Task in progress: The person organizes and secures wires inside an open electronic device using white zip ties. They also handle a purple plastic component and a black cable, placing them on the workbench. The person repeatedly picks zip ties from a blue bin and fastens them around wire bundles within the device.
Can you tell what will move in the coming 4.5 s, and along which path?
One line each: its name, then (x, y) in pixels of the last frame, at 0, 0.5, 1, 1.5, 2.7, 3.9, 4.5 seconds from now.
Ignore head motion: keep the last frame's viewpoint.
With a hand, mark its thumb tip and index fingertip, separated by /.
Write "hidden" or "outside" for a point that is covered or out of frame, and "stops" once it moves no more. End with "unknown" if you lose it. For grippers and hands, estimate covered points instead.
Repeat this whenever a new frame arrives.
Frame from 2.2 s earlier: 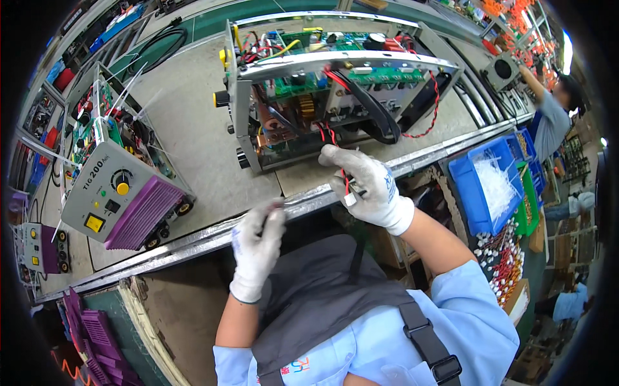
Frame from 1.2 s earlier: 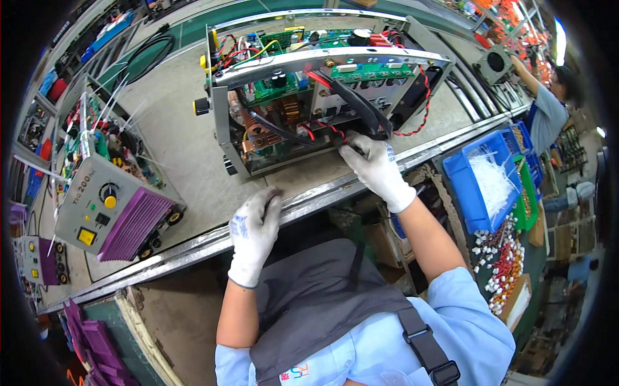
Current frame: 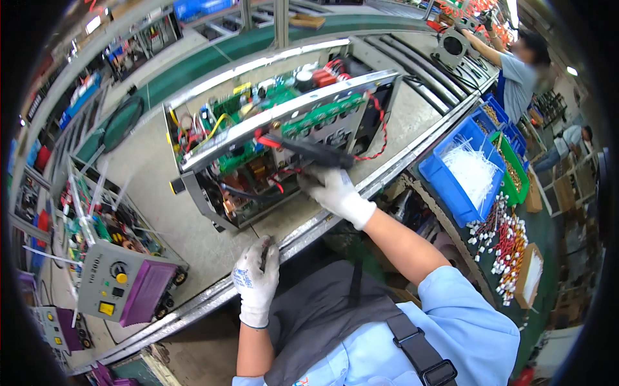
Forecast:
short red-black twisted wire with white plug: (288, 174) (270, 182) hidden hidden hidden hidden hidden
bunch of white zip ties: hidden hidden hidden hidden (470, 165) (260, 274) (293, 268)
left hand: (272, 250)/(265, 239) (223, 208)/(213, 211) (202, 223)/(196, 220) (193, 251)/(181, 238) (213, 273)/(212, 265) (254, 260)/(277, 255) (312, 266)/(317, 271)
right hand: (305, 187)/(303, 176) (363, 132)/(367, 130) (401, 175)/(398, 155) (447, 163)/(451, 153) (465, 182)/(460, 174) (327, 291)/(310, 279) (307, 261)/(297, 247)

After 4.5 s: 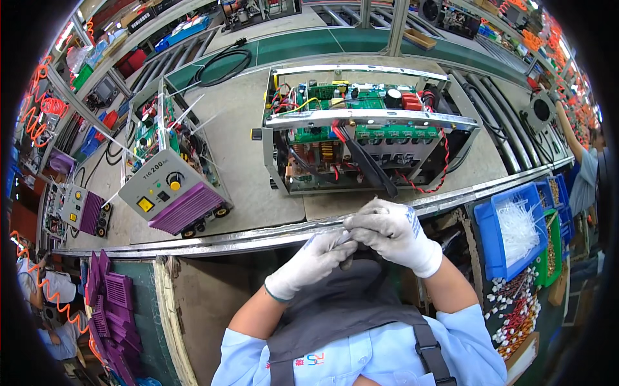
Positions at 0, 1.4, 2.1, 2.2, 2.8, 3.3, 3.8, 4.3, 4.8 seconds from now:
bunch of white zip ties: (337, 241) (300, 150) (285, 136) (283, 136) (282, 132) (281, 124) (282, 113) (287, 123) (287, 103)
white zip tie: hidden (313, 114) (314, 115) (313, 115) (312, 112) (312, 107) (313, 108) (317, 109) (310, 95)
left hand: (352, 248)/(354, 254) (317, 132)/(321, 134) (312, 127)/(316, 133) (312, 128)/(317, 137) (312, 127)/(314, 130) (312, 120)/(314, 126) (310, 102)/(313, 115) (319, 125)/(321, 132) (312, 99)/(306, 104)
right hand: (352, 238)/(350, 224) (313, 111)/(314, 104) (318, 109)/(314, 102) stops

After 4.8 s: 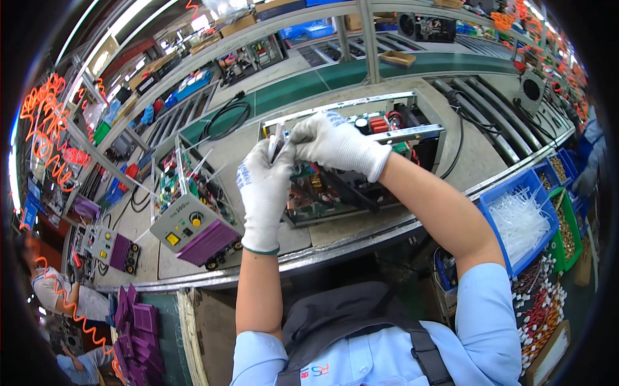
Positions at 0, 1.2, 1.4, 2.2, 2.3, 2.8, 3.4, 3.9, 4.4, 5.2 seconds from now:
long red-black twisted wire: hidden (418, 173) (424, 182) (346, 167) stops
bunch of white zip ties: (274, 150) (340, 242) (321, 214) (340, 233) (349, 234) (326, 185) (338, 182) (347, 199) (343, 167) (354, 163)
white zip tie: (288, 141) (288, 186) stops
white zip tie: hidden hidden hidden (353, 226) (361, 227) (381, 204) (356, 165) (368, 194) (365, 149) (367, 149)
left hand: (292, 143)/(289, 148) (355, 241)/(362, 247) (334, 211)/(341, 208) (361, 213)/(380, 238) (372, 218)/(387, 242) (353, 184)/(360, 178) (340, 144)/(352, 147) (368, 169)/(374, 163) (368, 158)/(369, 155) (377, 159)/(375, 157)
right hand: (298, 148)/(297, 143) (417, 199)/(416, 189) (410, 191)/(414, 188) (359, 184)/(365, 183) (377, 185)/(372, 183) (424, 167)/(422, 145) (378, 150)/(365, 127) (372, 140)/(367, 125) (374, 131)/(369, 120) (379, 147)/(374, 141)

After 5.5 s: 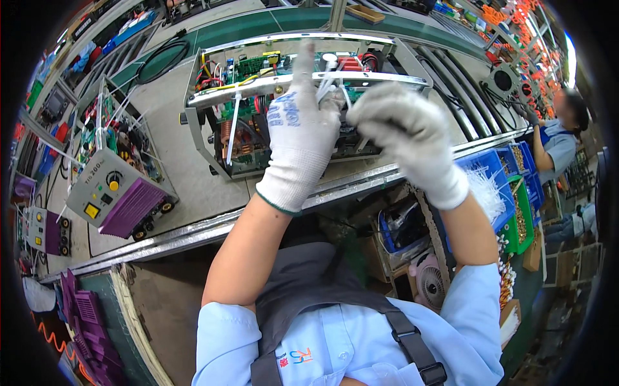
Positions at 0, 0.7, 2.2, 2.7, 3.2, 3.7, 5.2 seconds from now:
bunch of white zip ties: (324, 87) (284, 226) (252, 192) (225, 146) (225, 148) (217, 151) (202, 151)
white zip tie: (350, 104) (325, 121) stops
white zip tie: hidden (293, 219) (285, 153) (282, 69) (270, 74) (262, 81) (267, 86)
left hand: (332, 92)/(309, 50) (282, 232)/(294, 218) (257, 178)/(260, 168) (259, 140)/(251, 138) (253, 140)/(250, 137) (246, 143)/(240, 143) (219, 140)/(217, 128)
right hand: (359, 125)/(356, 116) (289, 235)/(285, 217) (339, 126)/(324, 119) (296, 59)/(294, 56) (285, 64)/(280, 61) (270, 65)/(271, 63) (280, 70)/(281, 66)

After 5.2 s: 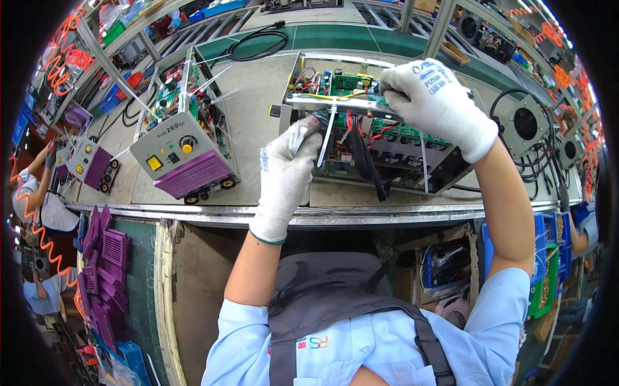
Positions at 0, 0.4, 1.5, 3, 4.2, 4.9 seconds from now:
bunch of white zip ties: (298, 140) (301, 141) (306, 142) (334, 143) (318, 153) (324, 158)
white zip tie: (375, 101) (374, 102) (372, 130) (364, 136) (356, 144) (356, 144)
black sleeved cable: (365, 159) (365, 159) (365, 159) (365, 159) (353, 165) (357, 160)
left hand: (318, 136)/(318, 124) (336, 134)/(331, 131) (310, 140)/(308, 125) (348, 138)/(349, 131) (336, 148)/(337, 141) (352, 151)/(360, 138)
right hand: (391, 90)/(390, 87) (390, 103)/(387, 96) (389, 124)/(383, 102) (370, 137)/(367, 134) (341, 181)/(359, 154) (339, 162)/(347, 154)

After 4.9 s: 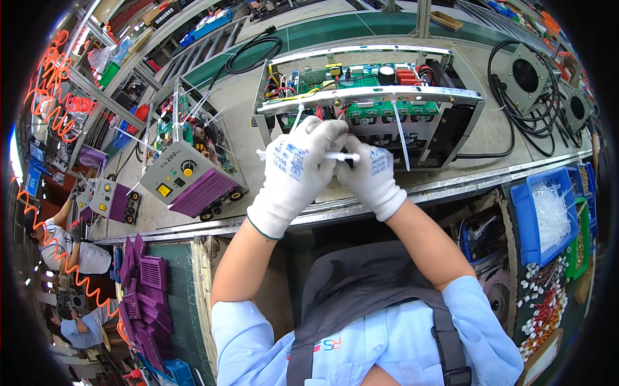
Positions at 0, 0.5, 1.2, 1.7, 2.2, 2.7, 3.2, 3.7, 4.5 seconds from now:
bunch of white zip ties: (309, 155) (294, 157) (320, 154) (328, 176) (287, 144) (298, 144) (273, 152) (264, 156) (273, 142)
black sleeved cable: (342, 150) (330, 133) hidden hidden (347, 134) (344, 131) (339, 133) (332, 139) (315, 128)
left hand: (336, 142)/(340, 128) (298, 152)/(302, 129) (334, 143)/(329, 134) (330, 159)/(330, 142) (293, 140)/(303, 123) (298, 137)/(291, 120) (285, 137)/(283, 116) (281, 150)/(285, 109) (290, 140)/(286, 109)
right hand: (334, 155)/(340, 145) (326, 141)/(338, 141) (343, 138)/(350, 139) (344, 140)/(352, 143) (343, 135)/(361, 148) (343, 139)/(361, 147) (333, 144)/(346, 140) (333, 148)/(348, 142) (315, 137)/(321, 106)

